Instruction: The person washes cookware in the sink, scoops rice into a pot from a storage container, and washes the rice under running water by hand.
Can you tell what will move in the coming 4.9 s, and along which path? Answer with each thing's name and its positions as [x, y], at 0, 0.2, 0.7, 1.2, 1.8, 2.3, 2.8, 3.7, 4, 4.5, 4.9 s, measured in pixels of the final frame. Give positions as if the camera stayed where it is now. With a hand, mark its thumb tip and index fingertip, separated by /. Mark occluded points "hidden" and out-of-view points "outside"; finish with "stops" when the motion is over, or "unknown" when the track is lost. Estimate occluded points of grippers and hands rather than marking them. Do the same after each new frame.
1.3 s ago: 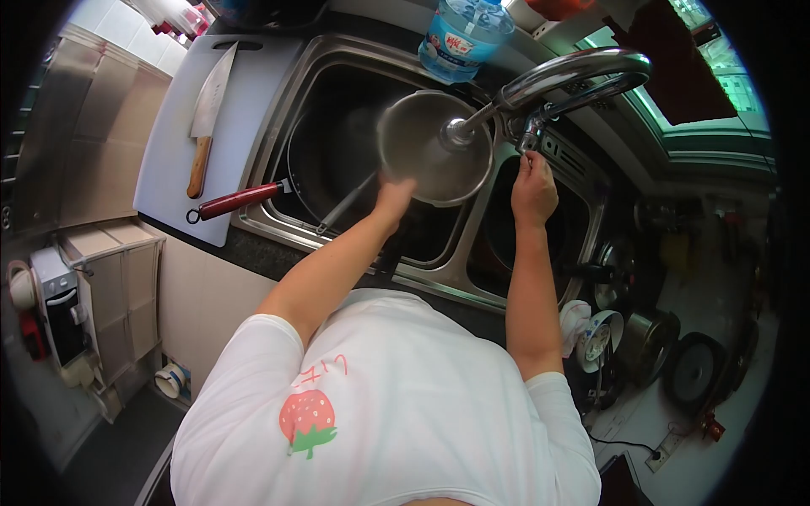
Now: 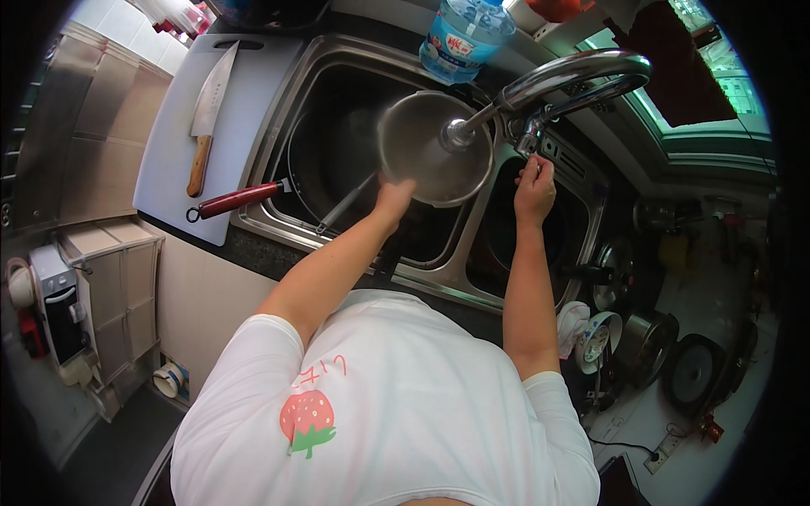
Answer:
left hand: [413, 184]/[399, 172] [413, 182]/[396, 169] [412, 183]/[396, 169] [411, 184]/[400, 172] [410, 185]/[403, 175] [412, 185]/[403, 176] [413, 183]/[395, 171] [414, 186]/[406, 175] [412, 187]/[399, 175] [408, 187]/[410, 186] [410, 187]/[410, 184]

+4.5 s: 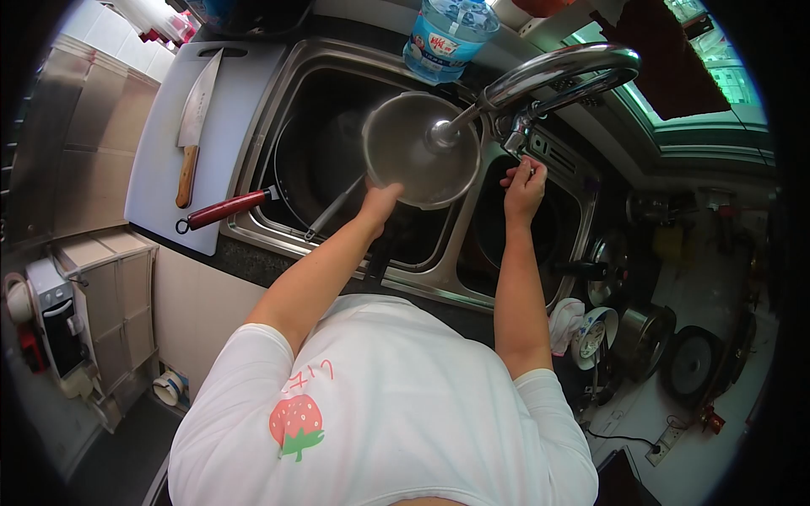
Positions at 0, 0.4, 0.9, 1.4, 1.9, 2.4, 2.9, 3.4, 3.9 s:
steel pot with black handle: [421, 149] [422, 150] [422, 150] [421, 150] [421, 149] [422, 149] [421, 151] [399, 161] [337, 198]
left hand: [396, 190]/[398, 188] [398, 189]/[398, 186] [400, 188]/[394, 178] [402, 189]/[392, 178] [401, 187]/[381, 172] [401, 187]/[382, 173] [401, 189]/[394, 178] [367, 201]/[369, 194] [305, 246]/[294, 221]
right hand: [525, 160]/[520, 161] [524, 160]/[521, 162] [524, 159]/[521, 160] [524, 159]/[521, 161] [524, 159]/[521, 161] [524, 158]/[522, 162] [525, 146]/[545, 142] [435, 193]/[440, 180] [382, 245]/[380, 211]

